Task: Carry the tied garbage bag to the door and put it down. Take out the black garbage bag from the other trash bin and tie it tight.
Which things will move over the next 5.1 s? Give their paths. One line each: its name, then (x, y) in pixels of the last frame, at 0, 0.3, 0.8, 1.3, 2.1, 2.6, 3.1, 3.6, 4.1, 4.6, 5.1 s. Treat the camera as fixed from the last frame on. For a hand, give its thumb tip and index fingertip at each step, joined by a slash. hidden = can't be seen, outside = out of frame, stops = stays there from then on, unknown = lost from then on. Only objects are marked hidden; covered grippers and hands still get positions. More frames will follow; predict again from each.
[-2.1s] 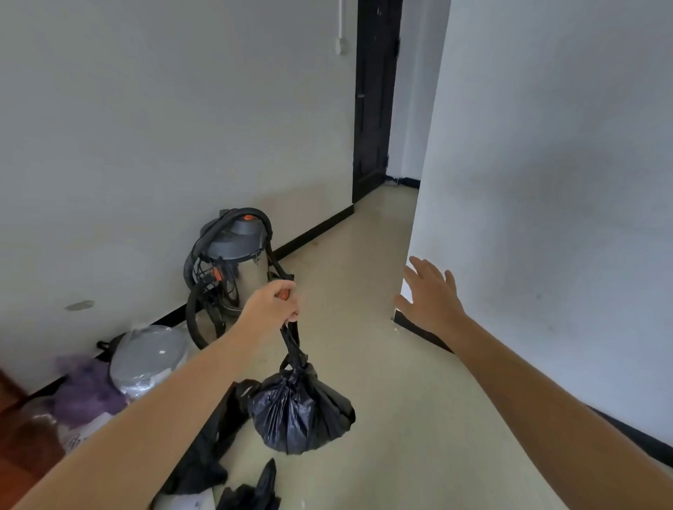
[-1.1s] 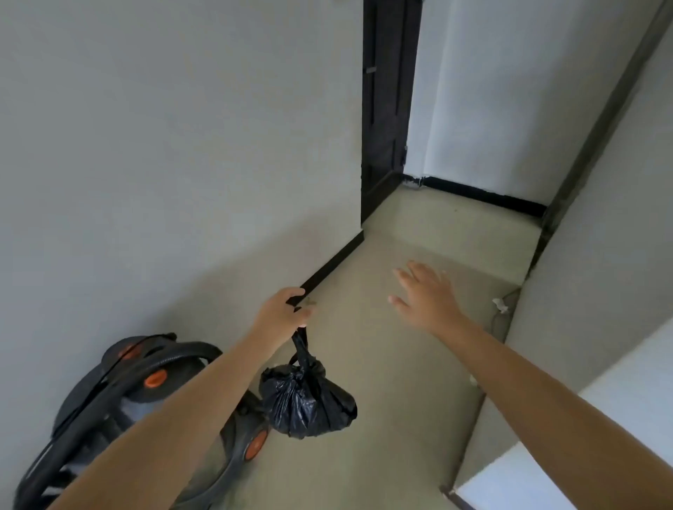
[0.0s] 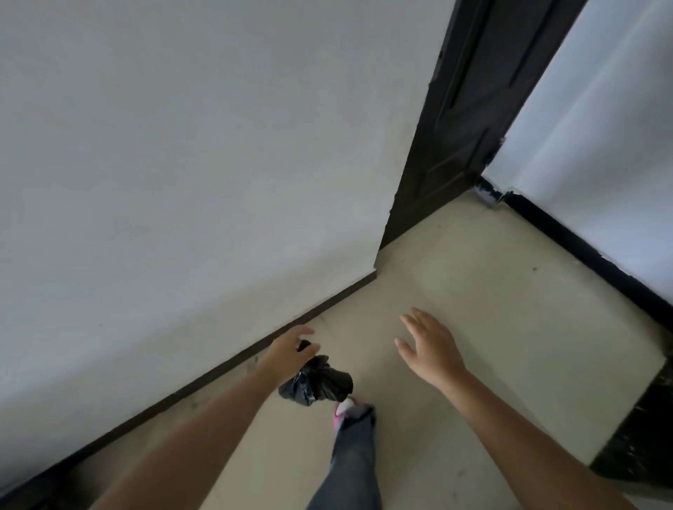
small black garbage bag: (316, 383) (332, 321) (316, 298) (314, 298) hidden hidden hidden hidden hidden hidden hidden
left hand: (318, 345)/(313, 334) (326, 304)/(321, 304) (322, 308)/(318, 310) (310, 311)/(301, 304) outside unknown
right hand: (395, 335)/(400, 310) (381, 293)/(383, 285) (353, 303)/(352, 293) (346, 295)/(343, 284) outside unknown

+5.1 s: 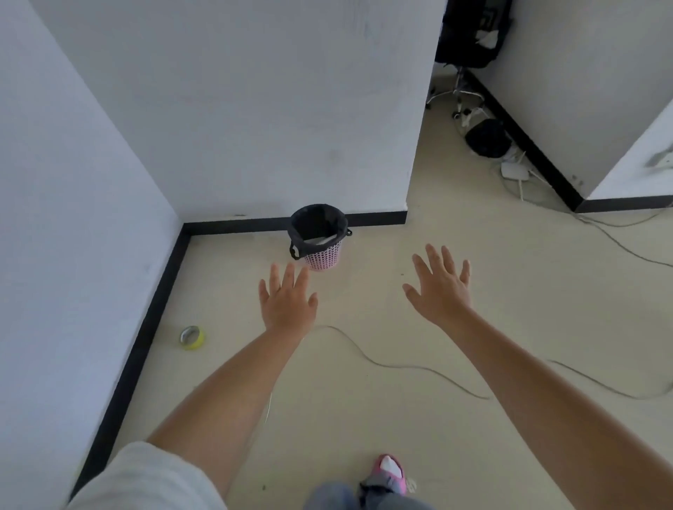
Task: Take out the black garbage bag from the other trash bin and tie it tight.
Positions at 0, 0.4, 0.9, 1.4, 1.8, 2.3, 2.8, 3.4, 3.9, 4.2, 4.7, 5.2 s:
black garbage bag with paper waste: (318, 228) (318, 228) (318, 228) (318, 228) (318, 228) (318, 228) (318, 228) (321, 219) (314, 220) (314, 223) (311, 223) (304, 225)
left hand: (314, 289)/(304, 260) (282, 215)/(274, 200) (284, 190)/(277, 183) (309, 235)/(301, 232) (309, 238)/(298, 236) (314, 236)/(299, 231) (315, 235)/(301, 236) (313, 235)/(302, 231) (315, 228)/(303, 229) (299, 240)/(292, 241) (297, 244)/(297, 243) (274, 224)/(277, 227)
right hand: (406, 282)/(416, 252) (352, 201)/(357, 187) (335, 195)/(338, 189) (332, 232)/(336, 224) (330, 232)/(334, 233) (349, 238)/(354, 238) (347, 232)/(345, 234) (349, 226)/(346, 220) (319, 224)/(318, 223) (324, 234)/(327, 237) (321, 233)/(326, 231) (326, 235)/(325, 235)

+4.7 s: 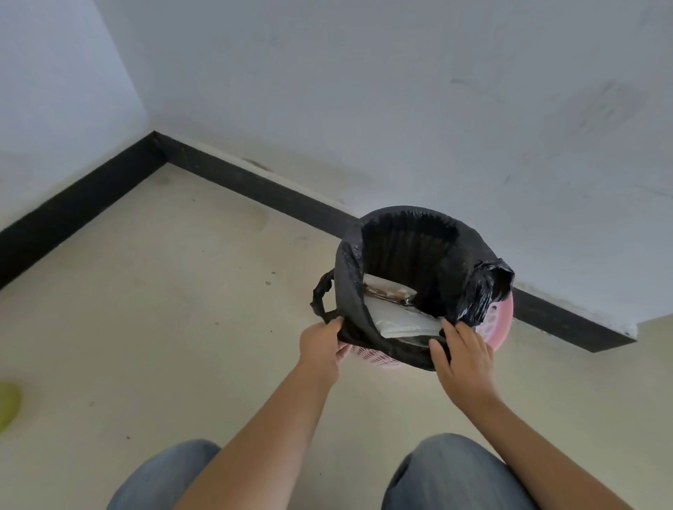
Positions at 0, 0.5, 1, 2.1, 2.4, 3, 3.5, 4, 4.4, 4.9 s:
black garbage bag with paper waste: (415, 287) (394, 295) (393, 311) (414, 323) (408, 321) (404, 332) (409, 345) (381, 344) (369, 331) (369, 349)
left hand: (343, 321)/(344, 324) (299, 246)/(299, 267) (308, 248)/(312, 257) (364, 369)/(312, 254) (387, 262)/(387, 240) (349, 258)/(336, 243) (383, 379)/(369, 306) (339, 262)/(347, 291) (356, 271)/(353, 259) (373, 250)/(373, 274)
right hand: (432, 337)/(440, 323) (446, 354)/(439, 341) (472, 243)/(489, 257) (510, 370)/(567, 273) (477, 267)/(495, 234) (546, 233)/(539, 240) (544, 394)/(536, 295) (446, 261)/(430, 280) (422, 248)/(419, 250) (390, 306)/(389, 318)

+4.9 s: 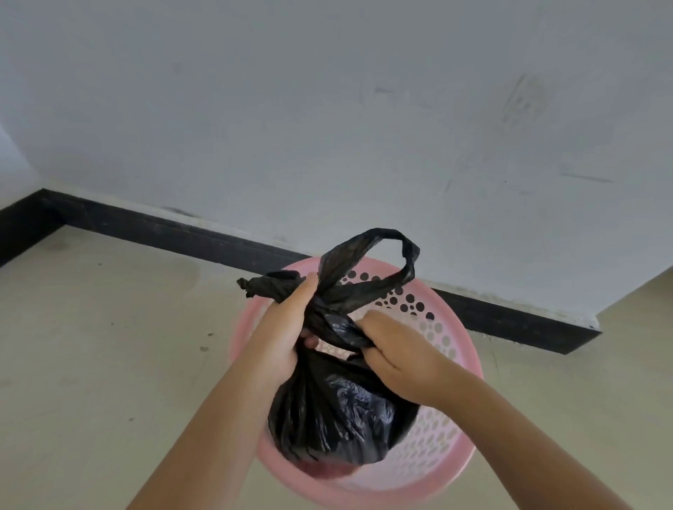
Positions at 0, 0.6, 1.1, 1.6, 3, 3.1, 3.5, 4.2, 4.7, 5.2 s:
black garbage bag with paper waste: (340, 405) (351, 409) (371, 406) (377, 402) (369, 387) (370, 385) (362, 414) (356, 432) (359, 444) (349, 452)
left hand: (322, 271)/(328, 301) (340, 348)/(333, 356) (359, 331)/(360, 338) (360, 321)/(364, 328) (228, 266)/(223, 326) (200, 272)/(199, 321) (291, 256)/(267, 276) (366, 375)/(354, 360) (379, 368)/(352, 394) (365, 376)/(340, 407)
right hand: (357, 339)/(358, 354) (371, 331)/(373, 338) (376, 364)/(396, 368) (420, 329)/(417, 265) (481, 272)/(512, 304) (492, 271)/(522, 303) (434, 272)/(440, 263) (402, 301)/(394, 329) (399, 373)/(364, 331) (373, 357)/(368, 359)

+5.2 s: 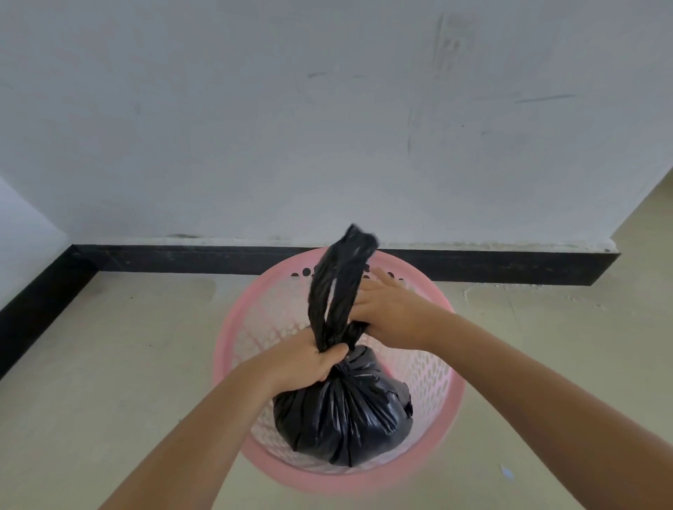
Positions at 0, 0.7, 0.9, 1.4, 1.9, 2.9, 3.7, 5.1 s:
black garbage bag with paper waste: (343, 408) (374, 431) (368, 429) (356, 386) (350, 379) (369, 370) (372, 391) (330, 399)
pink perforated trash bin: (340, 370) (340, 370) (340, 370) (340, 370) (340, 370) (340, 370) (340, 370) (363, 362)
left hand: (347, 339)/(327, 371) (379, 379)/(354, 374) (364, 362)/(375, 357) (347, 342)/(357, 345) (327, 312)/(328, 317) (330, 307)/(332, 293) (366, 323)/(363, 314) (278, 285)/(278, 308)
right hand: (354, 322)/(352, 325) (382, 320)/(408, 338) (382, 299)/(414, 319) (384, 373)/(419, 392) (358, 310)/(353, 310) (368, 317)/(363, 319) (371, 307)/(348, 292) (414, 296)/(408, 259)

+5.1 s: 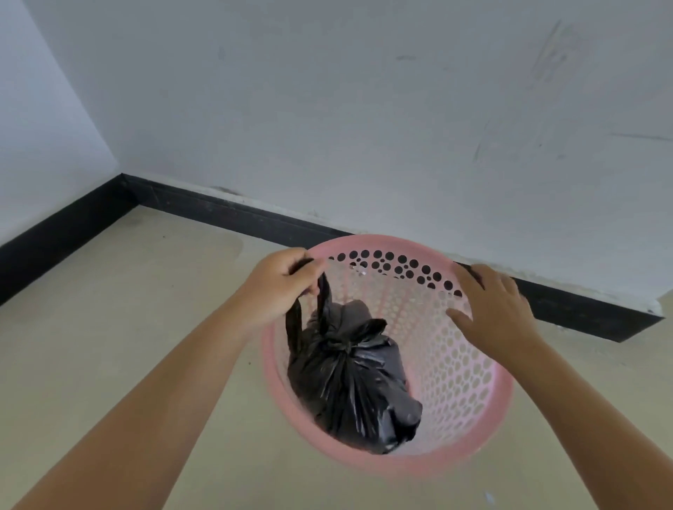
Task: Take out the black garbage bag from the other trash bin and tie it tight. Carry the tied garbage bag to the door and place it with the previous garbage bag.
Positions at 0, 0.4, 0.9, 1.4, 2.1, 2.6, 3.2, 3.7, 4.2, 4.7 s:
black garbage bag with paper waste: (352, 379) (359, 332) (387, 238) hidden hidden hidden hidden hidden hidden hidden
pink perforated trash bin: (387, 353) (385, 311) (406, 254) (406, 254) (406, 254) hidden hidden hidden hidden hidden
left hand: (325, 258)/(322, 280) (346, 233)/(346, 222) (406, 150)/(418, 98) unknown
right hand: (449, 304)/(450, 266) (478, 284)/(473, 256) (465, 250)/(490, 218) unknown

